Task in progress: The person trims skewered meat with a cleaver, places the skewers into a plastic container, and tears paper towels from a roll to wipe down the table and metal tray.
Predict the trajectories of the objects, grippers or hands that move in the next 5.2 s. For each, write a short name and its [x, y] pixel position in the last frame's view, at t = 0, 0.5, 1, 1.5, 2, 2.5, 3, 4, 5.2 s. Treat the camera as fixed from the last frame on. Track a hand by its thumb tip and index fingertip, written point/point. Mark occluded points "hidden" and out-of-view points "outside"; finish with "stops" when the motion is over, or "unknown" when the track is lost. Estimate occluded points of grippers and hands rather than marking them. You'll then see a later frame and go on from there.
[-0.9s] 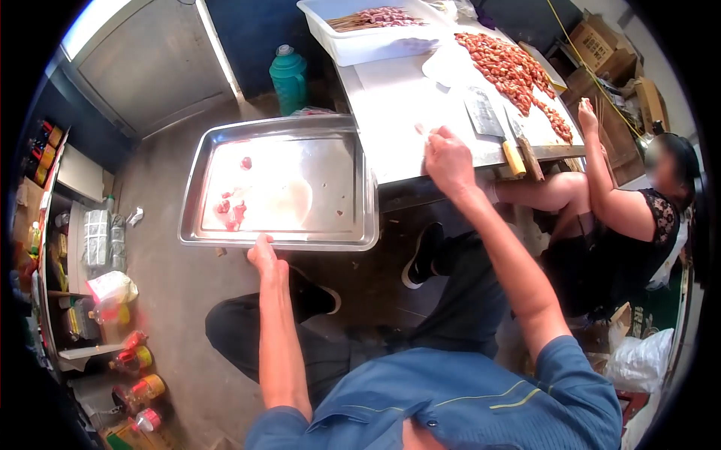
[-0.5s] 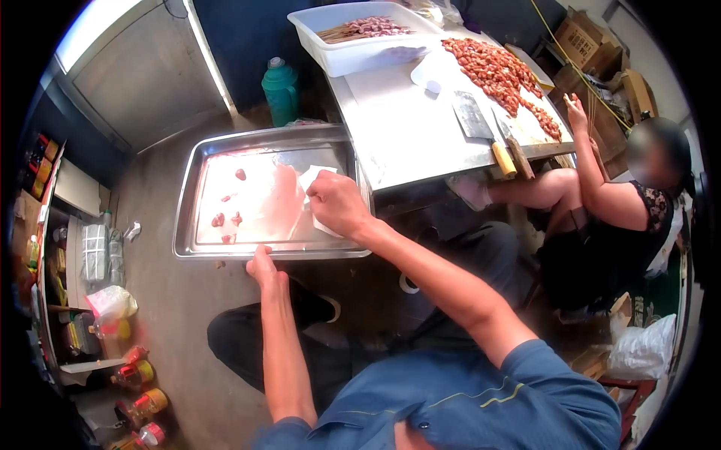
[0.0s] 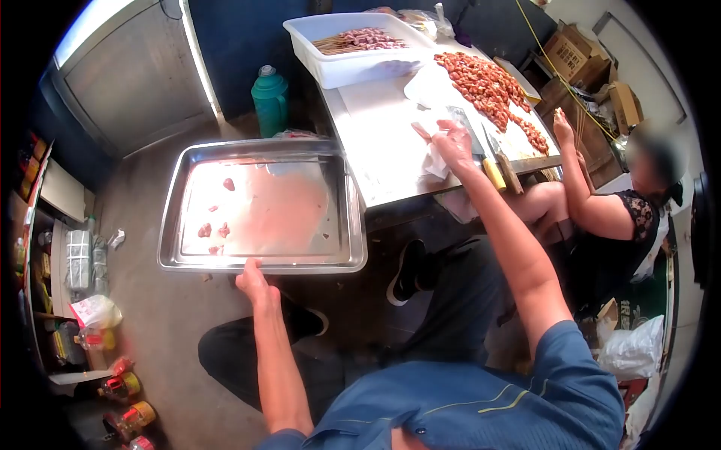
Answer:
white paper towel: [434, 148] [341, 154] [399, 119] [342, 141] [410, 154] [383, 144] [378, 183] [362, 175] [419, 191]
right hand: [434, 130]/[434, 122] [357, 160]/[357, 162] [400, 111]/[401, 107] [360, 156]/[358, 153] [412, 134]/[408, 135] [377, 137]/[383, 115] [398, 196]/[385, 183] [383, 181]/[366, 171] [433, 198]/[421, 189]

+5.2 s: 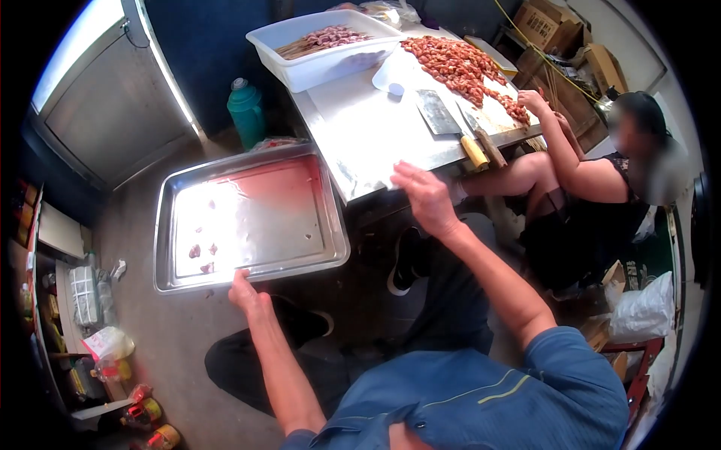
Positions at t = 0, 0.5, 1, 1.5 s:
stainless steel tray: [249, 219] [252, 216] [234, 232] [186, 249]
white paper towel: [397, 179] [391, 177] [375, 238] [323, 245]
left hand: [243, 270]/[243, 265] [242, 271]/[241, 265] [228, 288]/[227, 283] [183, 311]/[182, 304]
right hand: [412, 184]/[398, 177] [402, 180]/[390, 174] [387, 246]/[377, 236] [326, 235]/[320, 228]

